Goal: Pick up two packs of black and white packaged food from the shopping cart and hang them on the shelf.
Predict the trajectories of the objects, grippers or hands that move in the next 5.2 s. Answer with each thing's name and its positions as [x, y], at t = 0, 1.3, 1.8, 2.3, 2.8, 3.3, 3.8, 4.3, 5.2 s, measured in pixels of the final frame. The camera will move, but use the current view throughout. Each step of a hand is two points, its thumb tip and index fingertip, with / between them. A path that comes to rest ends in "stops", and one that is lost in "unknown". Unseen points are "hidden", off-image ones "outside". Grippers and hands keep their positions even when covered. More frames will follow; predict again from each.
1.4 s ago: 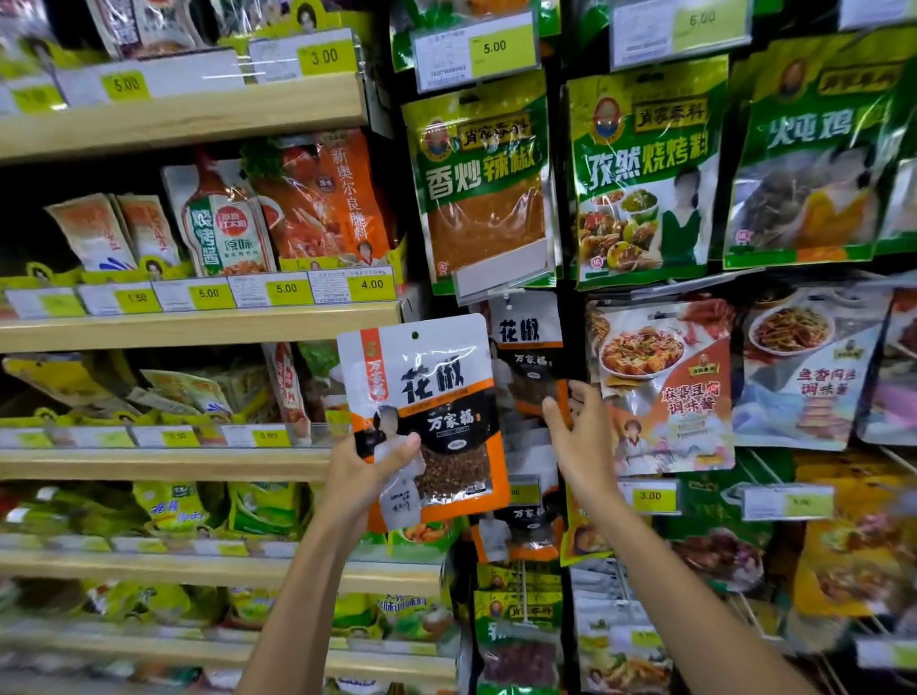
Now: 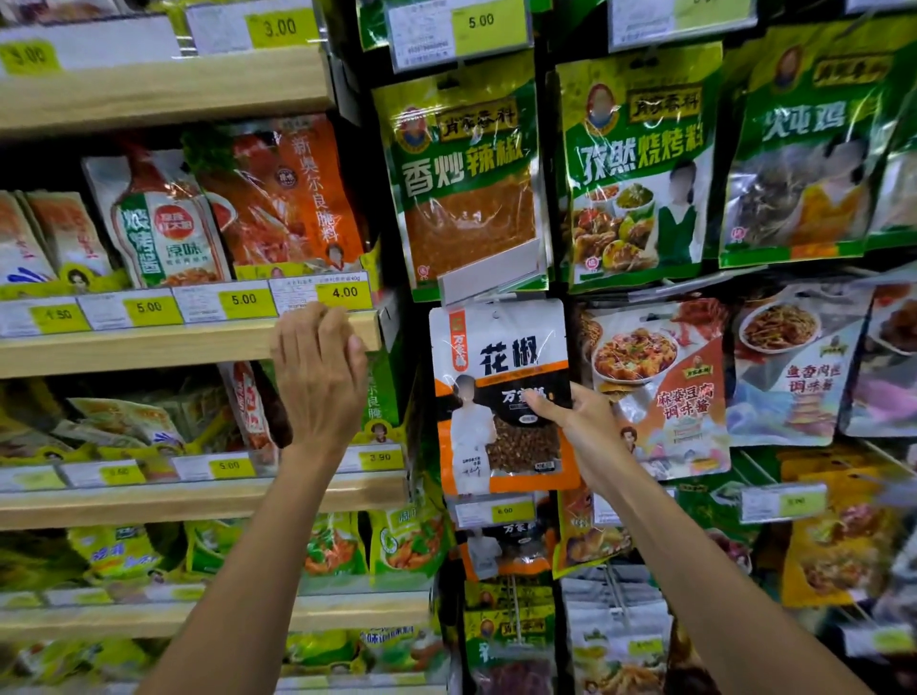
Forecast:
black and white peppercorn pack: [504, 397] [506, 338] stops
left hand: [345, 328]/[335, 313] [703, 679]/outside outside outside outside outside outside outside outside
right hand: [522, 391]/[521, 384] outside outside outside outside outside outside outside outside

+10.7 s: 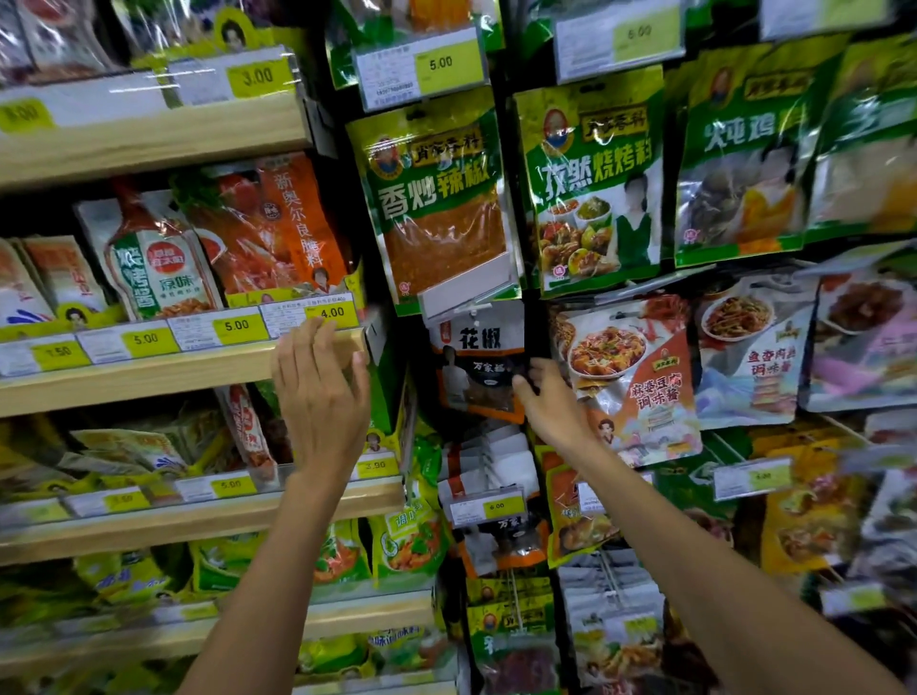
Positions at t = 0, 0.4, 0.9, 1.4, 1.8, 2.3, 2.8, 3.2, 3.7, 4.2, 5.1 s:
black and white peppercorn pack: [480, 363] [486, 341] stops
left hand: [350, 347]/[327, 327] [617, 456]/[638, 461] outside outside outside outside outside outside outside outside outside/[912, 519]
right hand: [516, 373]/[529, 358] [798, 502]/[768, 507] outside outside outside outside outside outside outside outside outside

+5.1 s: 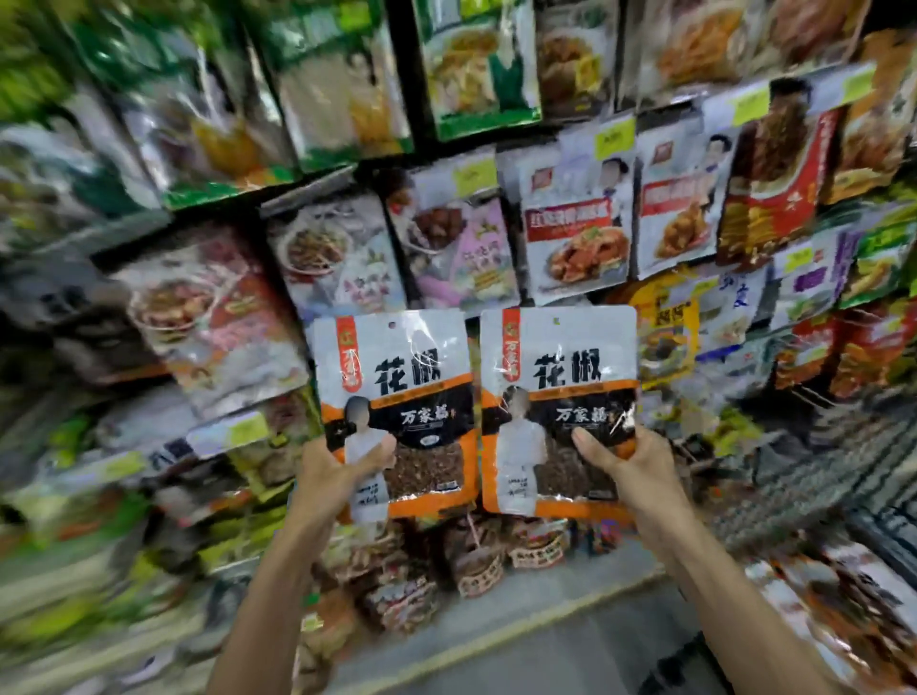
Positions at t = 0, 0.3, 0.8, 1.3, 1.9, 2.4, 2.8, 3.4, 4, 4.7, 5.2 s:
black and white peppercorn pack: [559, 410] [280, 409] outside outside [82, 342] outside outside hidden hidden hidden hidden
black and white peppercorn pack: [394, 414] [101, 439] outside outside outside outside [22, 393] [24, 374] [86, 335] [94, 335] hidden
left hand: [401, 427]/[377, 417] [93, 472]/[95, 463] outside outside outside outside outside outside outside [336, 546]/[354, 550] [627, 616]/[643, 634]
right hand: [570, 435]/[574, 427] [291, 430]/[317, 409] outside/[9, 431] [24, 381]/[28, 378] [93, 334]/[126, 339] outside [44, 386]/[56, 381] [43, 360]/[54, 355] [105, 321]/[135, 320] [468, 591]/[454, 602] outside

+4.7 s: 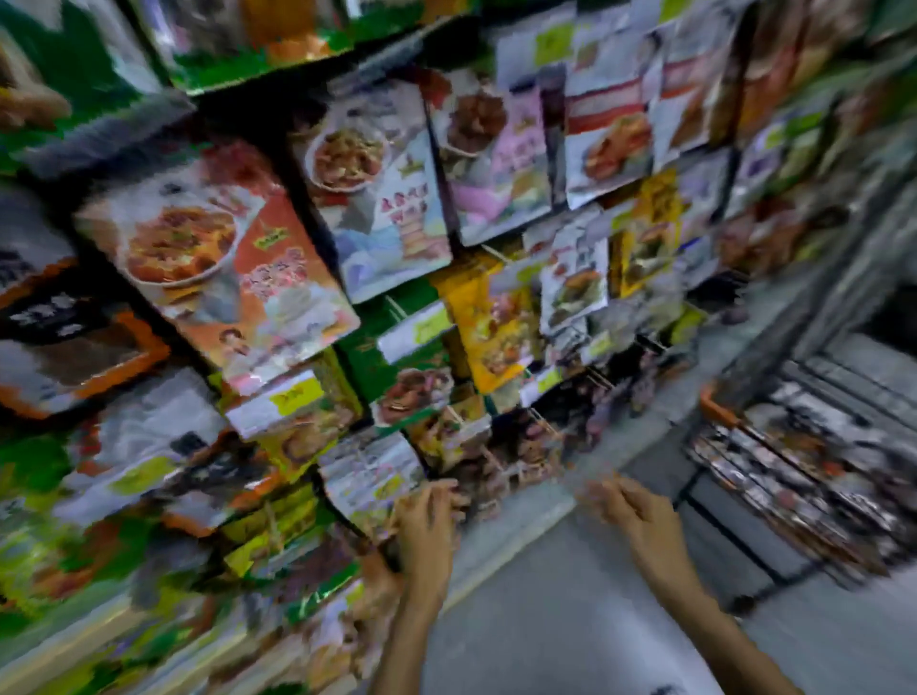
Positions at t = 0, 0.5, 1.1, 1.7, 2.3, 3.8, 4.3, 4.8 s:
black and white peppercorn pack: hidden [831, 523] [831, 523] [828, 519] [849, 466] [885, 463] outside outside
black and white peppercorn pack: hidden [798, 415] [798, 415] [798, 415] [798, 415] [795, 411] [818, 374] [783, 282]
left hand: [439, 490]/[458, 489] [701, 474]/[719, 484] [752, 337]/[746, 331] [757, 343]/[752, 346] [757, 340]/[750, 340] [797, 414]/[775, 400] [828, 369]/[792, 369] [784, 285]/[767, 277]
right hand: [599, 488]/[585, 502] [902, 535]/[892, 535] [869, 452]/[859, 454] [822, 515]/[875, 544] [846, 473]/[857, 479] [880, 464]/[890, 477] outside outside

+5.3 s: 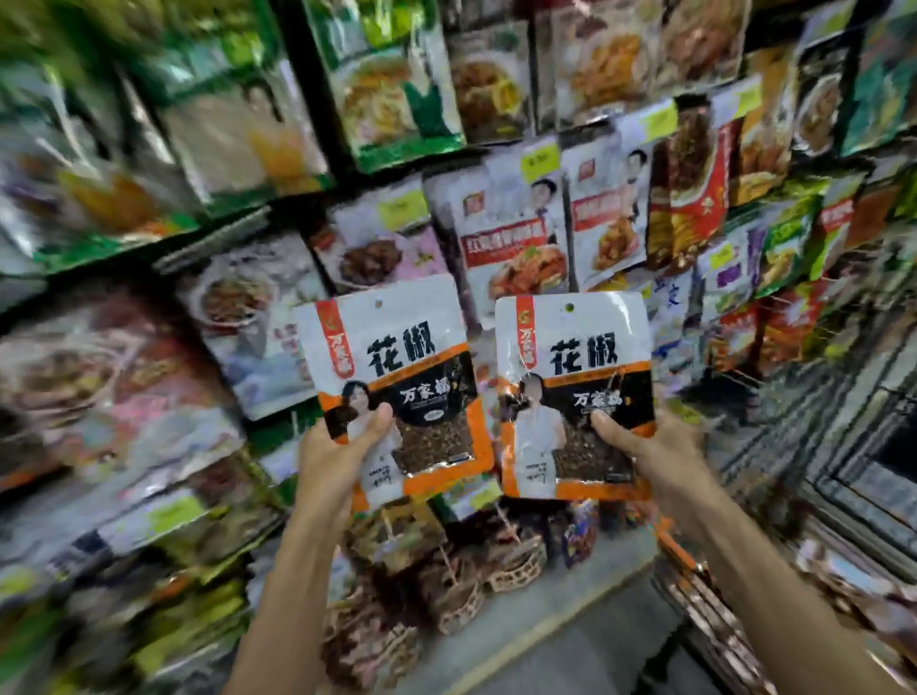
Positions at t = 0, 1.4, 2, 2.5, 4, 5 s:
black and white peppercorn pack: [575, 396] outside outside outside hidden hidden
black and white peppercorn pack: [396, 390] outside outside outside outside outside
left hand: [394, 407]/[376, 396] outside outside outside outside outside
right hand: [592, 417]/[588, 410] outside outside outside outside outside

